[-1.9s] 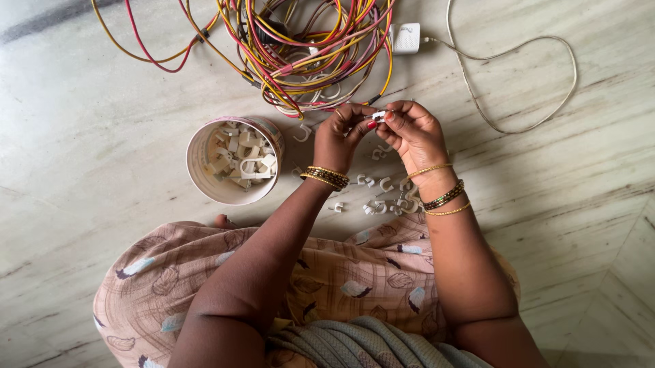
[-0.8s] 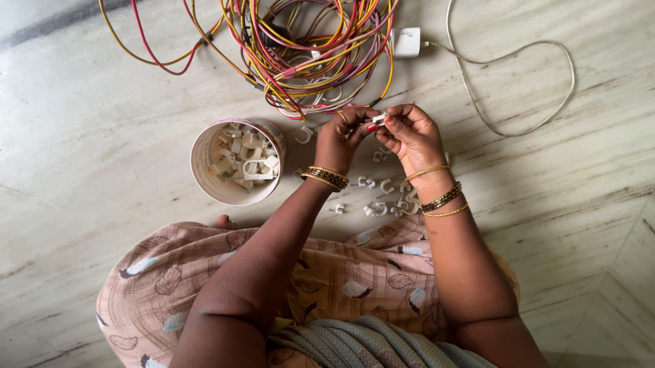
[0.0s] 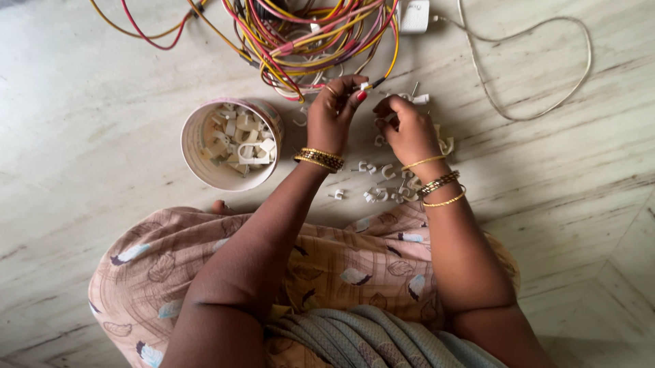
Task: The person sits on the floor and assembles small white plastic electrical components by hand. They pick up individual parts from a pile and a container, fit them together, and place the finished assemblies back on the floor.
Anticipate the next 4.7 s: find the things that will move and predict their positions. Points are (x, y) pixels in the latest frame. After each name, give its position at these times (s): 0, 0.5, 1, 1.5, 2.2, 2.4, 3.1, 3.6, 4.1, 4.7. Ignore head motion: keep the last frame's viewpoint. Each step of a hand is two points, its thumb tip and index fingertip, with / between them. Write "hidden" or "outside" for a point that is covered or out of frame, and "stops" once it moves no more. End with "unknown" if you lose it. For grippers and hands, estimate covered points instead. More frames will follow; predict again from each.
small white cable clip: (364, 87) (359, 77) (362, 81) (388, 99) (388, 100) (389, 101) hidden hidden hidden hidden
left hand: (363, 93)/(362, 79) (357, 87)/(356, 70) (360, 89)/(362, 73) (383, 106)/(387, 95) (383, 108)/(385, 94) (383, 110)/(385, 96) (351, 127)/(355, 122) (342, 118)/(351, 108) (349, 121)/(352, 120) (352, 125)/(354, 107)
right hand: (378, 121)/(381, 110) (328, 173)/(338, 167) (368, 128)/(366, 123) (411, 94)/(414, 89) (405, 98)/(405, 94) (404, 98)/(405, 94) (399, 104)/(397, 101) (390, 151)/(389, 138) (387, 130)/(382, 128) (387, 134)/(386, 131)

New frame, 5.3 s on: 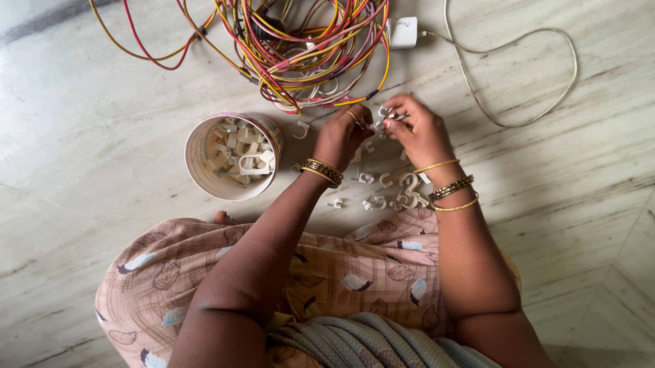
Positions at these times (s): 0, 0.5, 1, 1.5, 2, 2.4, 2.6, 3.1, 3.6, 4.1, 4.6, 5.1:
small white cable clip: (369, 127) (377, 116) (381, 114) (381, 114) (382, 116) (381, 115) (381, 114) (381, 115) (380, 117) (381, 119) (385, 121) hidden
left hand: (371, 132)/(366, 120) (375, 123)/(370, 112) (376, 121)/(374, 112) (376, 122)/(376, 108) (379, 126)/(382, 111) (377, 123)/(381, 108) (378, 123)/(381, 107) (377, 125)/(380, 107) (379, 125)/(384, 109) (380, 128)/(385, 112) (381, 127)/(385, 114) (262, 143)/(262, 134)
right hand: (386, 121)/(389, 110) (393, 116)/(391, 107) (393, 113)/(392, 109) (393, 114)/(393, 110) (395, 114)/(402, 108) (394, 113)/(402, 107) (394, 112)/(401, 105) (393, 112)/(400, 107) (392, 115)/(402, 106) (395, 115)/(404, 105) (403, 112)/(405, 108) (378, 133)/(383, 122)

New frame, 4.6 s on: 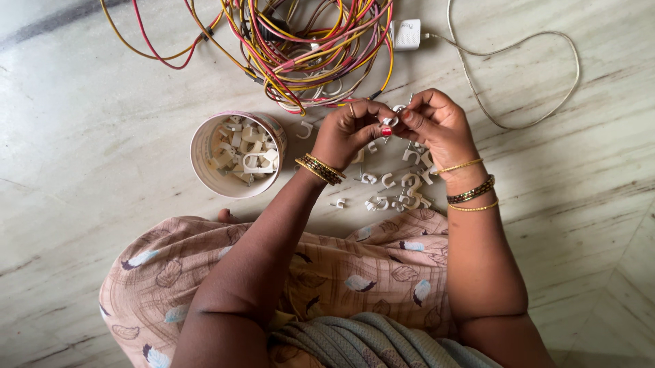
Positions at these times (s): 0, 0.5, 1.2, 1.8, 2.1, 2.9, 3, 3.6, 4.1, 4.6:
small white cable clip: (400, 109) (389, 116) (376, 123) (381, 113) (382, 105) hidden hidden hidden hidden hidden
small white cable clip: hidden (301, 166) hidden hidden (359, 130) (364, 113) (364, 115) (365, 115) (368, 116) (370, 118)
small white cable clip: hidden (376, 146) (376, 146) (376, 146) (376, 146) (376, 146) (376, 146) (387, 114) (381, 114) (380, 116)
left hand: (386, 128)/(391, 115) (267, 143)/(267, 134) (345, 181)/(340, 167) (306, 155)/(311, 144) (365, 140)/(357, 119) (357, 118)/(354, 97) (359, 120)/(353, 96) (358, 122)/(346, 96) (362, 122)/(347, 95) (364, 125)/(349, 96)
right hand: (408, 114)/(411, 109) (383, 134)/(388, 123) (376, 129)/(376, 122) (381, 117)/(379, 108) (385, 108)/(384, 99) (382, 147)/(379, 138) (379, 150)/(377, 139) (391, 118)/(383, 107) (388, 119)/(381, 112) (386, 120)/(382, 115)

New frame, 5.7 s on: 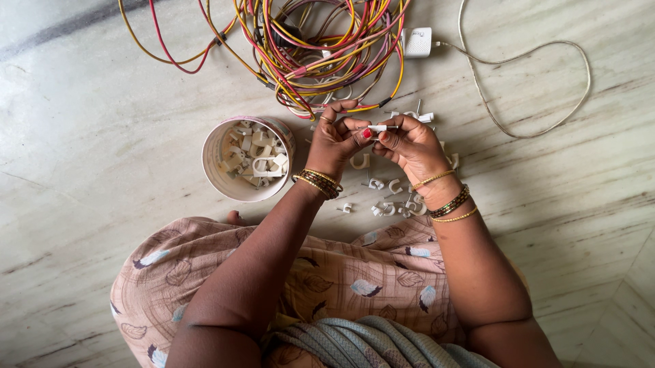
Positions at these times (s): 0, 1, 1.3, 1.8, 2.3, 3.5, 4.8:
large white cable clip with nail: hidden hidden hidden hidden (419, 137) (399, 125) (385, 125)
left hand: (367, 134)/(355, 104) (374, 131)/(374, 143) (351, 159)/(340, 147) (268, 147)/(277, 150) (357, 161)/(359, 144) (359, 132)/(360, 124) (363, 128)/(368, 109)
right hand: (387, 134)/(385, 128) (396, 129)/(399, 109) (396, 130)/(399, 111) (398, 132)/(402, 116) (409, 147)/(414, 134) (408, 128)/(397, 121) (379, 136)/(389, 115)

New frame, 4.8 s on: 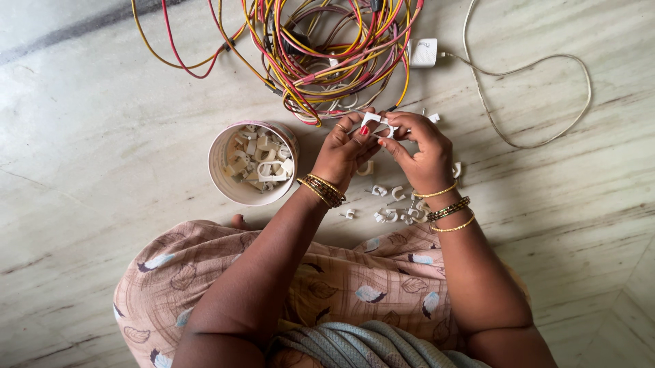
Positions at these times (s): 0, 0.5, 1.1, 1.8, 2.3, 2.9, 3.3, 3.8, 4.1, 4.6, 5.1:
large white cable clip with nail: (370, 121) (375, 119) (374, 122) (371, 126) (372, 125) (371, 134) (380, 158) (381, 161) (383, 154) (377, 149) (374, 146)
large white cable clip with nail: (387, 129) (391, 124) (392, 128) (389, 133) (389, 132) (388, 144) (392, 172) (394, 175) (395, 168) (388, 161) (385, 158)
left hand: (366, 131)/(371, 112) (371, 131)/(379, 115) (374, 132)/(382, 123) (374, 133)/(382, 128) (375, 134)/(382, 130) (378, 142)/(383, 144) (383, 166)/(391, 170) (383, 169)/(397, 170) (384, 160)/(401, 162) (378, 152)/(395, 156) (374, 149)/(393, 156)
right hand: (381, 139)/(391, 119) (385, 136)/(400, 116) (384, 141)/(403, 123) (379, 145)/(404, 130) (380, 145)/(404, 131) (412, 161)/(399, 129) (426, 201)/(370, 134) (427, 203)/(374, 144) (425, 192)/(377, 140) (414, 182)/(375, 134) (413, 175)/(375, 136)

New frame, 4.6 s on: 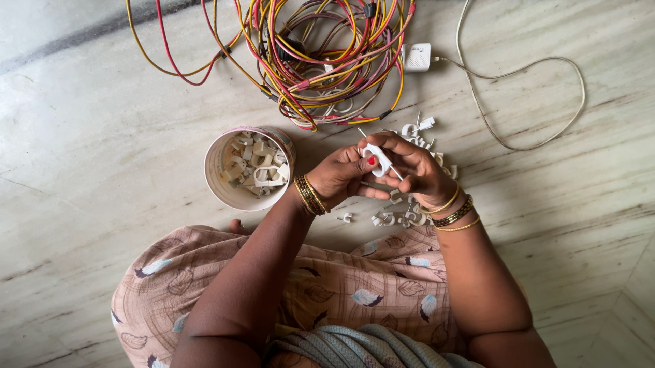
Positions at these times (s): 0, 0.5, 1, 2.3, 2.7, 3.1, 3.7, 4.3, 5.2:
large white cable clip with nail: (372, 154) (369, 152) (366, 145) (369, 133) (357, 133) (353, 131) (348, 138) stops
large white cable clip with nail: (382, 166) (379, 163) (376, 157) (413, 146) (415, 150) (395, 143) hidden hidden hidden
left hand: (372, 158)/(390, 161) (369, 154)/(387, 161) (366, 149)/(384, 157) (363, 137)/(392, 132) (360, 137)/(370, 143) (364, 143)/(361, 127) (358, 144)/(350, 133) (359, 152)/(354, 138) (358, 145)/(346, 137)
right hand: (408, 186)/(369, 140) (406, 179)/(369, 142) (395, 171)/(369, 142) (443, 132)/(437, 133) (442, 129)/(427, 130) (406, 128)/(406, 123) (364, 151)/(353, 146) (366, 150)/(358, 142) (361, 137)/(368, 137)

